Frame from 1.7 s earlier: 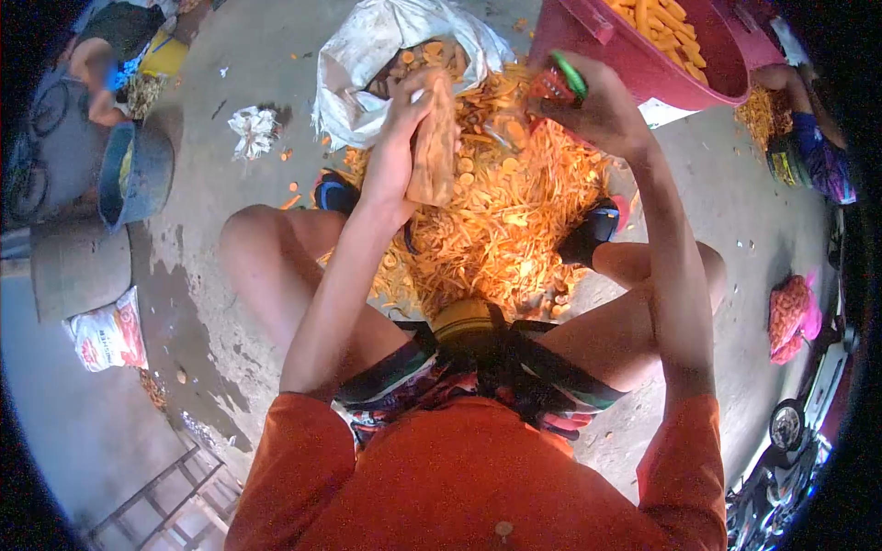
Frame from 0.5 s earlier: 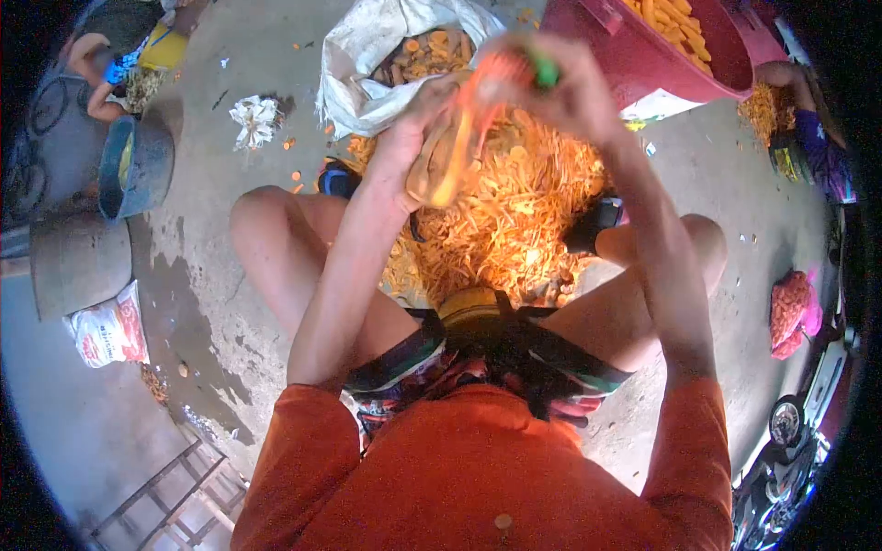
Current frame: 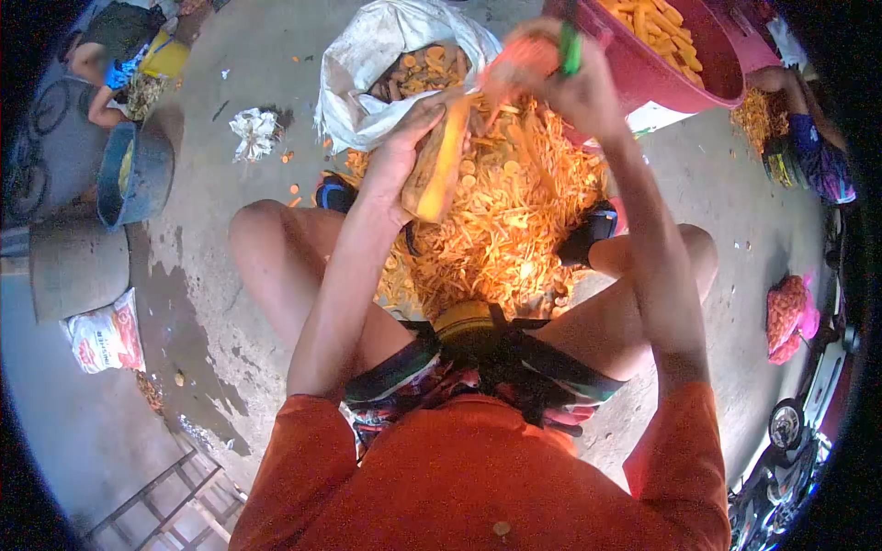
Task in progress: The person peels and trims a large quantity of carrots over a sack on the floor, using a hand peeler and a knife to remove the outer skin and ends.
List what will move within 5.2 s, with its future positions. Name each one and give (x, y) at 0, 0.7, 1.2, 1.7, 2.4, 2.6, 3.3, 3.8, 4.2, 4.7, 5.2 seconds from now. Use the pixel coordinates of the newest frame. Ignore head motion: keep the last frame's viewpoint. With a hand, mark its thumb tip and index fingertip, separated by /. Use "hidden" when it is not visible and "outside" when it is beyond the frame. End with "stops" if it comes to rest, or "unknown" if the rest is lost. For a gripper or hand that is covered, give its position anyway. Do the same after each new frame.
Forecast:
orange plastic peeler: (513, 69) (522, 60) (457, 152) (511, 69) (505, 77) (479, 111) (491, 94) (510, 69) (462, 149) (519, 64) (464, 154)
green-handled knife: (569, 44) (579, 41) (515, 123) (579, 62) (558, 64) (531, 95) (536, 81) (568, 50) (513, 116) (572, 52) (517, 109)
left hand: (438, 104)/(456, 97) (438, 101)/(459, 94) (425, 89)/(453, 94) (432, 107)/(461, 104) (427, 101)/(457, 99) (432, 100)/(462, 99) (428, 101)/(452, 100) (433, 105)/(457, 102) (420, 92)/(443, 93) (438, 105)/(465, 105) (436, 97)/(462, 93)
right hand: (505, 80)/(506, 59) (514, 78)/(514, 51) (478, 127)/(473, 91) (517, 69)/(516, 45) (506, 79)/(505, 49) (486, 108)/(481, 65) (495, 93)/(496, 67) (505, 78)/(506, 57) (482, 120)/(476, 87) (504, 70)/(501, 51) (484, 110)/(476, 84)

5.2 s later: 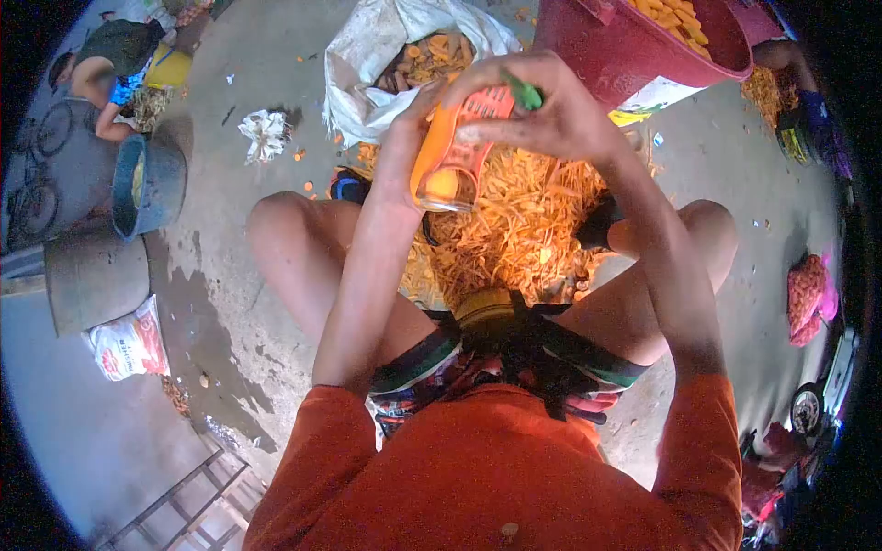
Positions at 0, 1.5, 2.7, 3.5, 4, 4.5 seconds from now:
tapered carrot with a lengthwise crack: (433, 146) (442, 153) (431, 136) (424, 136) (403, 123) (408, 105)
orange plastic peeler: (469, 138) (546, 30) (449, 51) (441, 60) (366, 68) (361, 74)
green-handled knife: (520, 88) (591, 20) (473, 107) (458, 160) (452, 202) (459, 103)
left hand: (437, 82)/(464, 77) (441, 88)/(465, 89) (409, 75)/(434, 77) (408, 84)/(435, 81) (354, 86)/(387, 89) (346, 95)/(382, 79)
right hand: (485, 91)/(475, 66) (540, 27)/(542, 19) (456, 197)/(459, 104) (435, 203)/(457, 162) (443, 225)/(456, 193) (416, 149)/(469, 128)

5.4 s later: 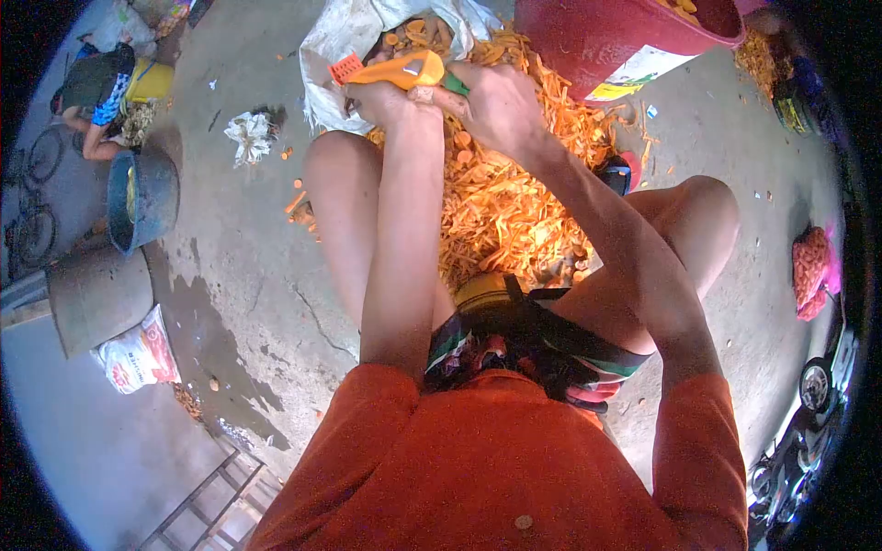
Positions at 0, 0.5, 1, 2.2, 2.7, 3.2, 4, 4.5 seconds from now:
thick knobbly carrot: hidden hidden hidden (375, 65) (348, 14) (421, 74) (397, 93) (389, 86)
orange plastic peeler: (346, 69) (333, 69) hidden (550, 69) (521, 79) (508, 123) (528, 110) (493, 80)
green-handled knife: (448, 80) (462, 74) hidden (534, 56) (491, 37) (494, 73) (520, 52) (502, 24)
left hand: (344, 78)/(375, 56) (325, 68)/(346, 49) unknown
right hand: (416, 103)/(455, 78) (450, 101)/(473, 76) unknown

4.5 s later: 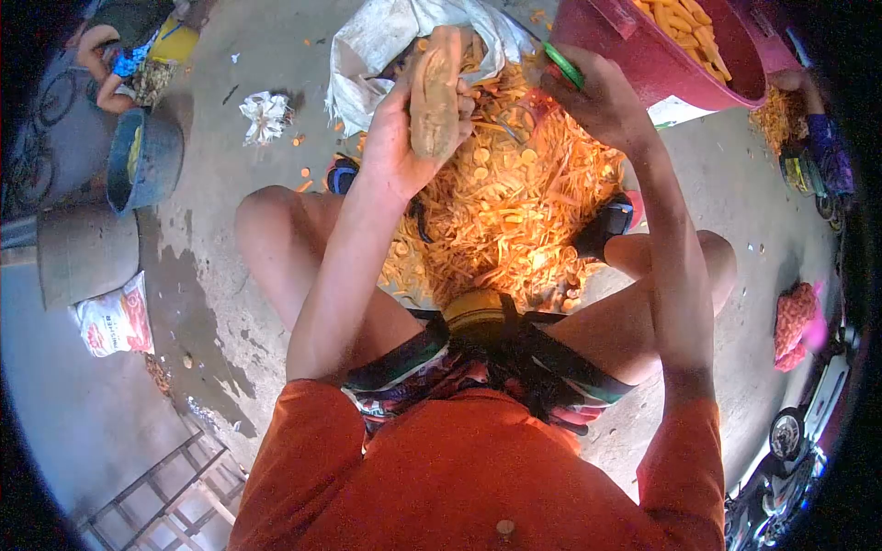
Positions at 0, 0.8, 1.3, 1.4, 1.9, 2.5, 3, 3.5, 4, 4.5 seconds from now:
thick knobbly carrot: (436, 94) (462, 143) (463, 142) (461, 136) (462, 139) (463, 138) (457, 138) (461, 150) (443, 135) (444, 138)
orange plastic peeler: (535, 107) (487, 128) (549, 42) (551, 38) (541, 50) (500, 110) (553, 42) (551, 48) (477, 151) (485, 122)
green-handled knife: (554, 56) (556, 88) (604, 32) (622, 27) (595, 39) (556, 90) (618, 32) (604, 35) (519, 107) (536, 94)
left hand: (410, 66)/(452, 58) (464, 69)/(488, 70) (462, 83)/(485, 87) (459, 78)/(481, 81) (455, 81)/(482, 86) (460, 79)/(482, 83) (459, 83)/(486, 84) (458, 84)/(485, 87) (445, 75)/(477, 76) (450, 81)/(474, 79)
right hand: (539, 80)/(546, 66) (498, 112)/(493, 70) (535, 42)/(542, 26) (543, 32)/(551, 23) (518, 64)/(523, 40) (498, 83)/(504, 56) (534, 44)/(540, 29) (537, 44)/(545, 29) (497, 139)/(477, 89) (509, 108)/(501, 74)

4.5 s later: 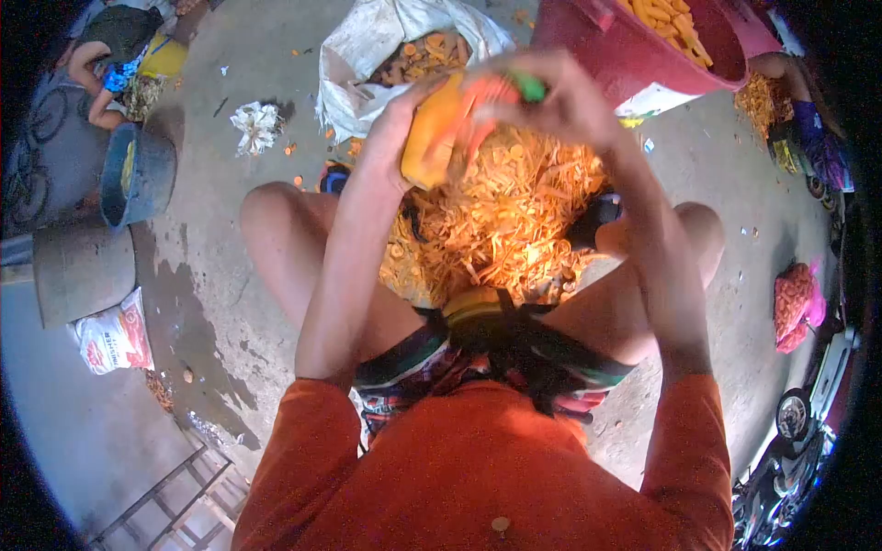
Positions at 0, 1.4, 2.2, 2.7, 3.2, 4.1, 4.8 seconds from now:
orange plastic peeler: (471, 113) (469, 116) (516, 57) (472, 104) (529, 37) (522, 47) (503, 75)
green-handled knife: (518, 84) (517, 89) (562, 40) (521, 66) (583, 25) (573, 27) (557, 41)
right hand: (493, 99)/(484, 67) (491, 97)/(479, 68) (517, 69)/(513, 45) (490, 91)/(479, 64) (523, 41)/(522, 22) (521, 48)/(514, 30) (504, 74)/(494, 52)

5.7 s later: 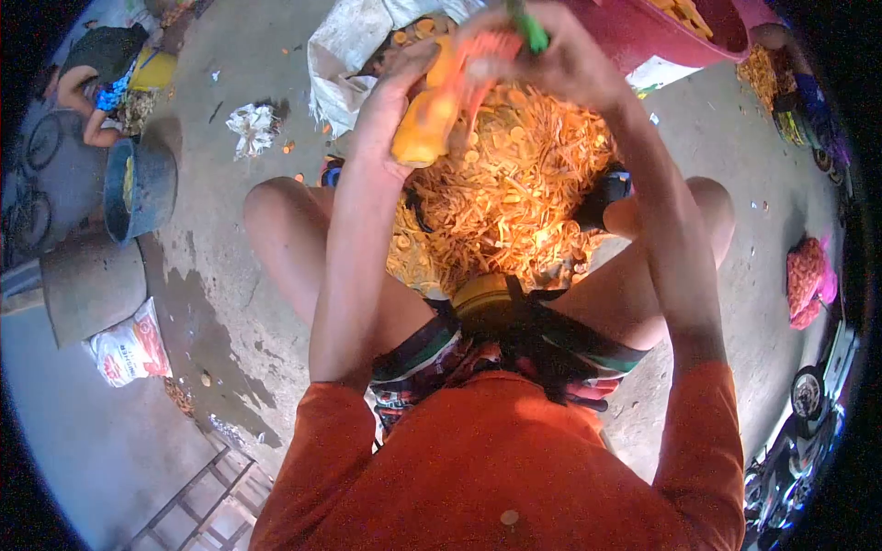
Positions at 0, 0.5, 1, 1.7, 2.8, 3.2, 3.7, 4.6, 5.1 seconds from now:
thick knobbly carrot: (427, 106) (431, 123) (425, 125) (437, 95) (417, 63) (425, 65) (418, 67) (430, 68) (455, 121)
orange plastic peeler: (471, 72) (530, 18) (468, 76) (547, 76) (509, 190) (505, 174) (486, 140) (498, 121) (541, 100)
green-handled knife: (526, 25) (584, 4) (519, 46) (549, 19) (478, 113) (475, 84) (458, 88) (496, 69) (539, 57)
left hand: (426, 51)/(436, 43) (440, 68)/(461, 61) (423, 61)/(443, 54) (430, 65)/(447, 57) (488, 94)/(435, 39) (471, 90)/(436, 49) (473, 101)/(432, 54) (439, 63)/(424, 51) (454, 122)/(434, 93)
right hand: (492, 56)/(474, 31) (528, 26)/(514, 7) (481, 62)/(471, 41) (529, 39)/(529, 26) (467, 142)/(462, 99) (471, 131)/(467, 98) (470, 104)/(464, 85) (492, 82)/(483, 63) (526, 71)/(533, 64)

